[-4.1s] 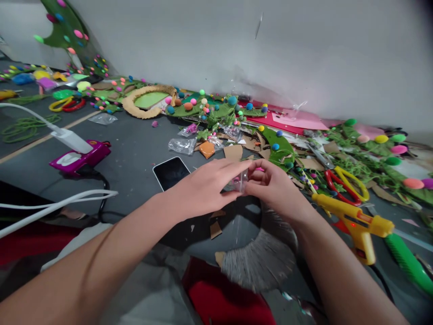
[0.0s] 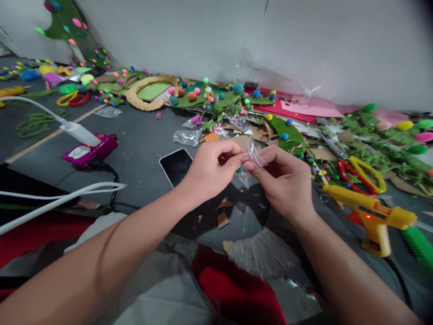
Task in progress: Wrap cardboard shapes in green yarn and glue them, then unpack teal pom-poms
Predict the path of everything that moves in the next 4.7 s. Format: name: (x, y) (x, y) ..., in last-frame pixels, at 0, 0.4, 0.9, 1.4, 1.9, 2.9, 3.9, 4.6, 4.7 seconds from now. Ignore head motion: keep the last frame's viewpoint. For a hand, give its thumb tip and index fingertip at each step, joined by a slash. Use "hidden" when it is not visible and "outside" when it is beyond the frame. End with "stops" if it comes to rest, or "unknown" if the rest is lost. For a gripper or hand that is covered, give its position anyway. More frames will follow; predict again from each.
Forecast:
small clear plastic bag with teal contents: (248, 162) (247, 155) (247, 150) (247, 166) (250, 145) (244, 155) (246, 165) (245, 169) (245, 169)
small pink and blue ornament: (245, 156) (244, 155) (241, 151) (242, 147) (244, 144) (238, 149) hidden (237, 163) (237, 164)
left hand: (250, 158)/(249, 166) (246, 149)/(240, 159) (246, 146)/(240, 156) (249, 159)/(250, 165) (244, 141)/(244, 145) (243, 154)/(246, 144) (245, 178)/(248, 149) (233, 170)/(250, 152) (233, 170)/(250, 151)
right hand: (244, 163)/(254, 168) (249, 160)/(258, 163) (254, 157)/(263, 161) (243, 166)/(250, 170) (258, 155)/(269, 161) (256, 158)/(257, 151) (252, 164)/(252, 158) (247, 167)/(246, 164) (246, 168)/(245, 164)

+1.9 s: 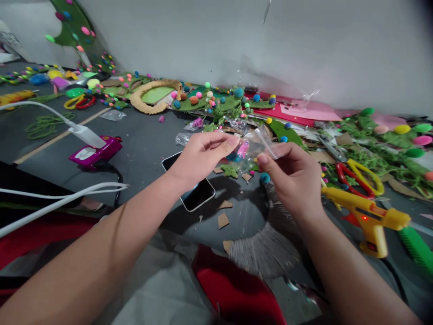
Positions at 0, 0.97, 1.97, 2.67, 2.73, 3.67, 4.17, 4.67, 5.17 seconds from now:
small clear plastic bag with teal contents: (250, 148) (244, 158) (246, 167) (245, 171) (245, 171) (246, 166) (247, 166) (247, 166) (251, 157)
small pink and blue ornament: (244, 147) (238, 151) hidden (237, 165) (237, 166) (238, 164) (241, 165) (245, 166) (254, 158)
left hand: (244, 145)/(244, 148) (243, 156)/(245, 147) (245, 180)/(248, 152) (233, 172)/(249, 155) (233, 172)/(250, 154) (241, 157)/(244, 152) (244, 163)/(244, 156) (244, 157)/(243, 149) (240, 148)/(240, 147)
right hand: (257, 158)/(267, 164) (256, 160)/(257, 154) (251, 166)/(251, 160) (247, 169)/(246, 166) (246, 170)/(244, 166) (248, 171)/(248, 162) (244, 177)/(244, 160) (245, 172)/(247, 163) (254, 161)/(259, 159)

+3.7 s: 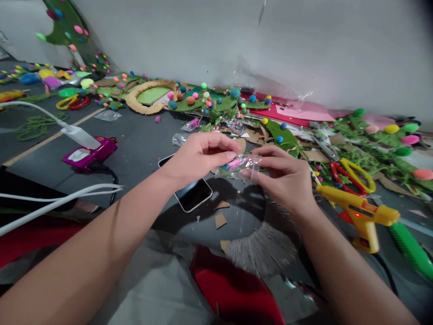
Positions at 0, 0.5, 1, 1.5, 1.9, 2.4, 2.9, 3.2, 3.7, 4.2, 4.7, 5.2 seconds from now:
small clear plastic bag with teal contents: (243, 165) (243, 166) (243, 165) (247, 156) (246, 154) (245, 160) (244, 150) (247, 157) (245, 151) (244, 160) (246, 149) (246, 159)
small pink and blue ornament: (235, 163) (237, 165) (241, 165) (250, 157) (249, 151) (246, 164) (248, 149) (251, 158) (251, 151) (249, 159) (264, 149) (252, 157)
left hand: (237, 156)/(240, 152) (240, 163)/(241, 156) (240, 157)/(240, 149) (236, 148)/(237, 147) (234, 150)/(232, 144) (239, 156)/(238, 152) (233, 145)/(230, 142) (241, 156)/(240, 150) (238, 149)/(235, 146) (243, 159)/(243, 155) (235, 146)/(231, 142) (241, 159)/(244, 156)
right hand: (245, 171)/(244, 161) (240, 176)/(241, 160) (242, 171)/(244, 163) (250, 161)/(256, 158) (256, 154)/(259, 155) (244, 168)/(244, 157) (257, 154)/(258, 156) (246, 166)/(247, 156) (256, 156)/(256, 156) (244, 168)/(246, 160) (262, 152)/(263, 151) (246, 164)/(247, 160)

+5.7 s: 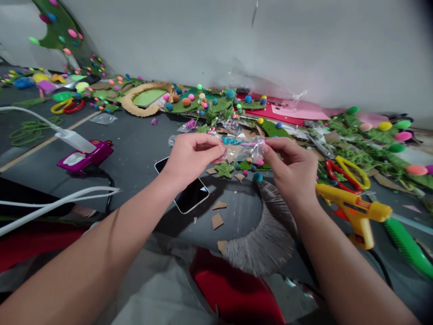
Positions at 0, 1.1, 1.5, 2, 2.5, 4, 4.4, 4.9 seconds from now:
small clear plastic bag with teal contents: (242, 149) (239, 147) (238, 147) (237, 146) (236, 147) (213, 179) stops
small pink and blue ornament: (262, 147) (272, 140) (263, 150) (264, 147) (264, 145) (236, 150) (238, 158) hidden
left hand: (228, 149)/(227, 150) (224, 147)/(223, 147) (223, 148)/(222, 147) (222, 147)/(221, 146) (223, 146)/(222, 147) (237, 146)/(241, 150) (240, 147)/(242, 155) (226, 153)/(234, 156)
right hand: (263, 146)/(261, 145) (271, 141)/(266, 132) (256, 152)/(263, 145) (258, 150)/(261, 152) (262, 147)/(258, 139) (277, 151)/(260, 147) (245, 168)/(250, 136) (264, 145)/(266, 162)

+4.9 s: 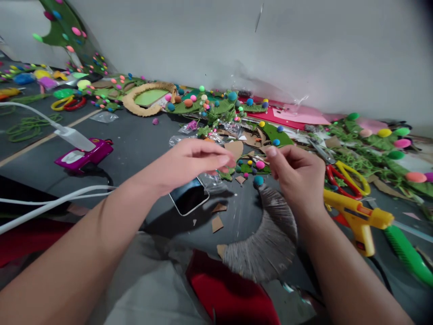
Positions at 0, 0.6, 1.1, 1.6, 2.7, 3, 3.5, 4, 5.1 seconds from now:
small clear plastic bag with teal contents: (214, 181) (214, 181) (214, 181) (221, 187) (232, 180) stops
left hand: (228, 155)/(235, 158) (205, 177)/(221, 155) (211, 174)/(216, 161) (213, 183)/(208, 178) (228, 167)/(228, 170) (230, 172)/(230, 176) (231, 169)/(231, 172) (230, 166)/(231, 169) (227, 173)/(227, 178)
right hand: (266, 148)/(268, 166) (249, 162)/(242, 162) (241, 169)/(238, 168) (238, 174)/(234, 175) (239, 172)/(238, 176) (238, 175)/(238, 182) (241, 173)/(241, 178) (244, 170)/(244, 176) (238, 177)/(236, 180)

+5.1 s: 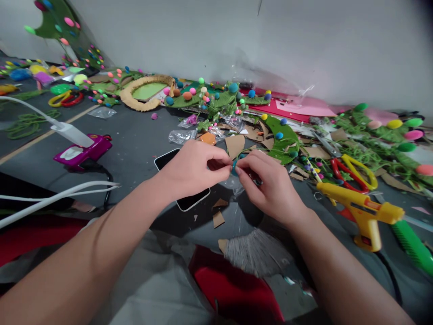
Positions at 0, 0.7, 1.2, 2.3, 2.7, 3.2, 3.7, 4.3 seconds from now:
small clear plastic bag with teal contents: (233, 177) (237, 177) (238, 175) (219, 179) (222, 181) stops
left hand: (228, 168)/(228, 173) (228, 164)/(231, 168) (227, 160)/(229, 162) (230, 164)/(230, 168) (232, 161)/(233, 166) (232, 160)/(233, 167) (231, 160)/(232, 165) (232, 165)/(232, 170)
right hand: (239, 171)/(237, 175) (243, 167)/(242, 171) (245, 162)/(245, 166) (238, 169)/(234, 167) (241, 164)/(235, 158) (239, 167)/(229, 157) (242, 165)/(235, 161) (242, 168)/(238, 168)

